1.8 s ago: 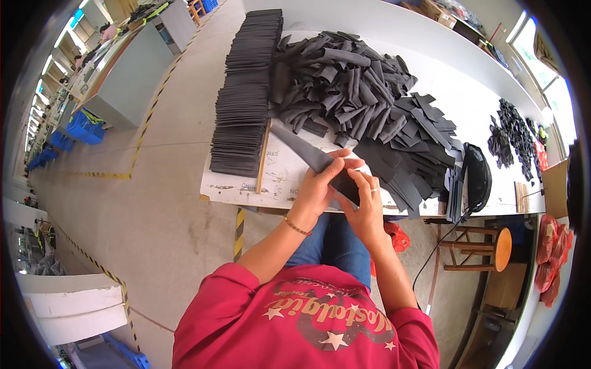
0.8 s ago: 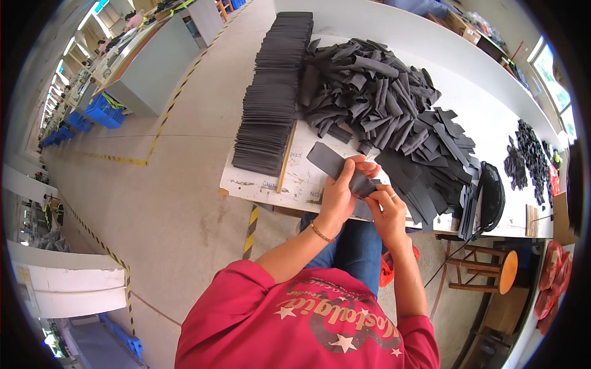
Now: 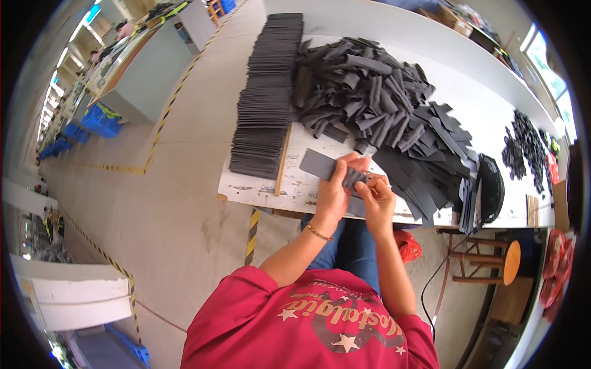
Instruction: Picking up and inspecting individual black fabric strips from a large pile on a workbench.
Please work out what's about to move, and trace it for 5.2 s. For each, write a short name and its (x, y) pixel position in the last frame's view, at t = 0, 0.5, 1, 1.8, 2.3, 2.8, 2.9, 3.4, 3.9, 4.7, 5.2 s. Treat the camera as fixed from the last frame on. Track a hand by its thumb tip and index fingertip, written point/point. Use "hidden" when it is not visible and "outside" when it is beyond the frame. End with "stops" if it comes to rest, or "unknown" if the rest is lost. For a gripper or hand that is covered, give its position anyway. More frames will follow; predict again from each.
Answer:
black fabric sleeve: (333, 171) (344, 181) (358, 183) (360, 188) stops
bunch of flat dark strips: (468, 203) (468, 203) (468, 203) (468, 203) (461, 209) (466, 214) (464, 214) (480, 220) (431, 181) (426, 187) (426, 187)
left hand: (339, 159)/(354, 154) (322, 158)/(330, 157) (333, 158)/(335, 157) (357, 136)/(358, 136) (362, 151)/(363, 152) (442, 228)/(442, 214) (448, 222)/(446, 205) (464, 230)/(466, 215) (394, 178)/(388, 165) (364, 106)/(359, 100) (370, 109)/(368, 109)
right hand: (359, 189)/(365, 191) (371, 190)/(375, 189) (386, 185)/(384, 186) (463, 209)/(469, 213) (453, 211)/(472, 205) (457, 221)/(463, 215) (454, 219)/(461, 214) (466, 227)/(468, 221) (421, 192)/(434, 181) (418, 192)/(422, 187) (423, 181)/(430, 178)

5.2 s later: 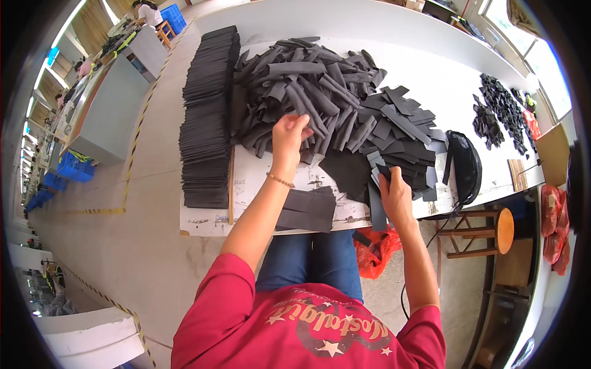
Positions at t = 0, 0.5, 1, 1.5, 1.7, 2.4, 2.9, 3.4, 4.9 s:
black fabric sleeve: (307, 111) (284, 161) (293, 171) (270, 157) (277, 165) (268, 177) (268, 180) (271, 184) (294, 193)
flat black insert strip: (384, 175) (336, 200) (327, 188) (311, 194) (314, 204) (312, 190) hidden hidden hidden
left hand: (306, 116)/(304, 116) (287, 157)/(291, 156) (295, 165)/(304, 166) (294, 168)/(305, 160) (302, 175)/(312, 176) (284, 171)/(295, 166) (281, 172)/(299, 169) (283, 177)/(302, 172) (258, 178)/(264, 170)
right hand: (380, 179)/(388, 174) (331, 214)/(341, 188) (335, 198)/(338, 189) (312, 205)/(320, 184) (309, 210)/(316, 196) (320, 205)/(323, 196) (308, 205)/(312, 201) (308, 204)/(310, 200) (320, 195)/(324, 194)

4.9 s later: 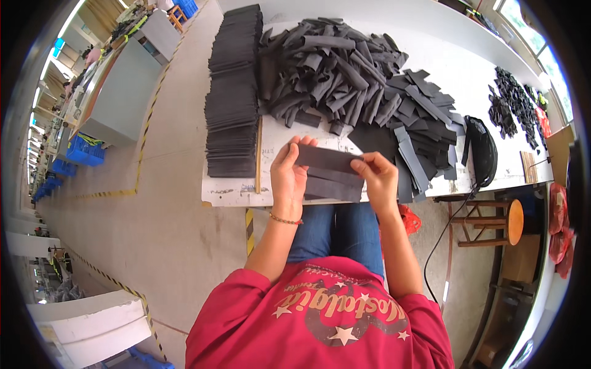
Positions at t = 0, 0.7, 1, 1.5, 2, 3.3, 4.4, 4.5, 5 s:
black fabric sleeve: (328, 160) (337, 176) (337, 176) (337, 176) (337, 176) hidden hidden hidden hidden
black fabric sleeve: hidden hidden hidden (343, 107) (311, 136) (307, 145) (307, 156) (309, 154) (319, 164)
flat black insert strip: hidden hidden hidden (401, 142) (358, 172) (347, 175) hidden hidden hidden
left hand: (293, 142)/(298, 137) (337, 94)/(335, 90) (337, 77)/(336, 80) (338, 108)/(336, 108) (318, 131)/(319, 132) (338, 148)/(352, 146) (308, 144)/(323, 137) (307, 142)/(323, 133) (291, 148)/(296, 146)
right hand: (353, 162)/(357, 162) (403, 168)/(416, 159) (400, 169)/(404, 164) (398, 151)/(406, 151) (362, 188)/(373, 179) (344, 182)/(350, 165) (337, 180)/(345, 174) (342, 168)/(347, 171) (352, 167)/(356, 165)

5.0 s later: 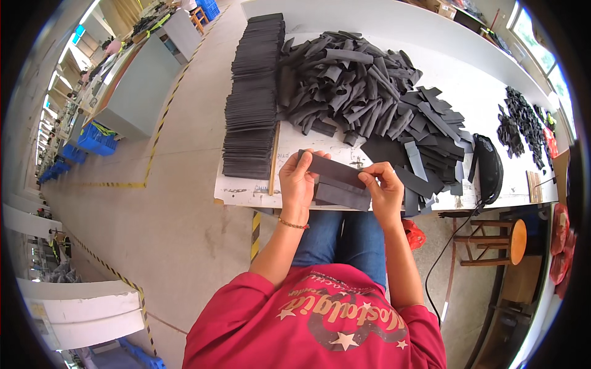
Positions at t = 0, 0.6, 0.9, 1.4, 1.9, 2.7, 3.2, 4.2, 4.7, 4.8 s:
black fabric sleeve: (332, 170) (329, 170) (336, 177) (347, 179) (347, 179) (347, 179) (347, 179) hidden hidden hidden
black fabric sleeve: (349, 55) (349, 55) (349, 55) (349, 55) (356, 57) (322, 125) (322, 136) (321, 150) (310, 151) (322, 153)
flat black insert strip: hidden hidden hidden hidden hidden (382, 165) (366, 171) (357, 173) (353, 179) (356, 180)
left hand: (307, 152)/(311, 151) (305, 153)/(311, 150) (310, 153)/(318, 156) (313, 138)/(312, 139) (352, 42)/(350, 38) (315, 116)/(335, 123) (324, 136)/(332, 135) (345, 152)/(348, 147) (336, 150)/(351, 151) (346, 157)/(361, 156)
right hand: (363, 174)/(367, 172) (353, 176)/(356, 172) (359, 178)/(359, 181) (382, 189)/(388, 186) (409, 191)/(416, 173) (393, 177)/(396, 174) (366, 186)/(377, 177) (352, 182)/(359, 159) (358, 195)/(364, 182) (356, 194)/(362, 181)

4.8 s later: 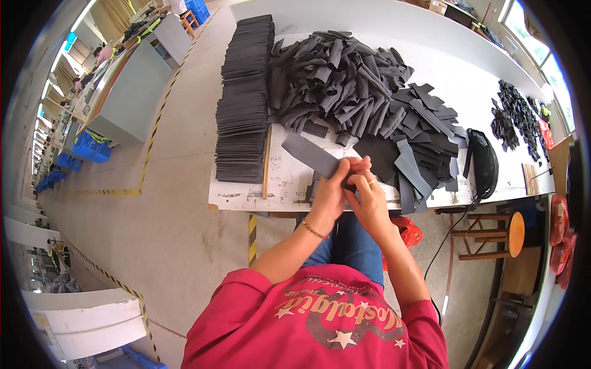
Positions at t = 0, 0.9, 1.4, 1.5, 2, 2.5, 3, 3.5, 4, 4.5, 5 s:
black fabric sleeve: (314, 156) (319, 163) (316, 160) (318, 163) (327, 174) (345, 179) (344, 184) (344, 184) (344, 184) (344, 184) hidden
black fabric sleeve: hidden hidden hidden hidden hidden hidden (334, 51) (322, 64) (317, 128) (329, 140) (307, 140)
flat black insert strip: hidden hidden hidden hidden hidden hidden hidden (396, 173) (369, 167) (361, 166) (356, 174)
left hand: (339, 159)/(354, 158) (328, 154)/(342, 150) (319, 148)/(335, 142) (316, 148)/(333, 141) (302, 156)/(307, 152) (296, 144)/(299, 142) (343, 54)/(332, 49) (321, 64)/(324, 69) (319, 126)/(323, 126) (332, 139)/(337, 138) (347, 147)/(351, 138)
right hand: (350, 196)/(355, 182) (349, 185)/(355, 183) (347, 174)/(351, 177) (352, 177)/(355, 180) (353, 179)/(356, 177) (366, 181)/(366, 183) (401, 182)/(411, 169) (401, 184)/(403, 182) (372, 183)/(380, 171) (369, 178)/(370, 165) (351, 181)/(362, 158)

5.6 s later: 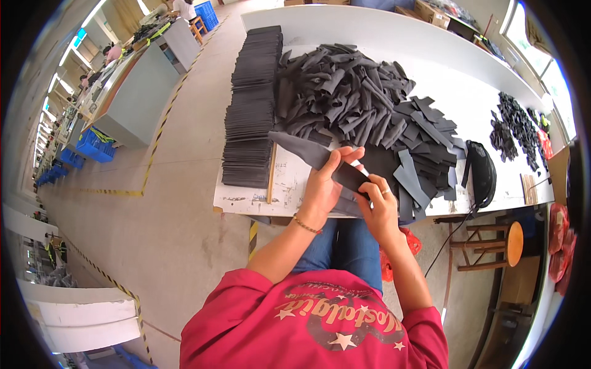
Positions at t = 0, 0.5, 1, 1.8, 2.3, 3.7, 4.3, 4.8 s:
black fabric sleeve: (306, 150) (316, 162) (320, 164) (321, 167) (326, 168) (346, 188) stops
black fabric sleeve: hidden hidden hidden hidden hidden (329, 78) (317, 123) (325, 150)
flat black insert strip: hidden hidden hidden hidden hidden hidden (401, 167) (374, 171)
left hand: (334, 151)/(348, 150) (331, 152)/(345, 149) (329, 153)/(342, 149) (329, 156)/(343, 151) (331, 155)/(349, 148) (330, 85)/(321, 83) (317, 123)/(319, 124) (332, 148)/(335, 148)
right hand: (357, 193)/(363, 187) (354, 193)/(358, 188) (354, 189)/(359, 185) (351, 189)/(355, 185) (368, 179)/(364, 180) (399, 196)/(403, 187) (401, 181)/(401, 176) (376, 189)/(386, 178)

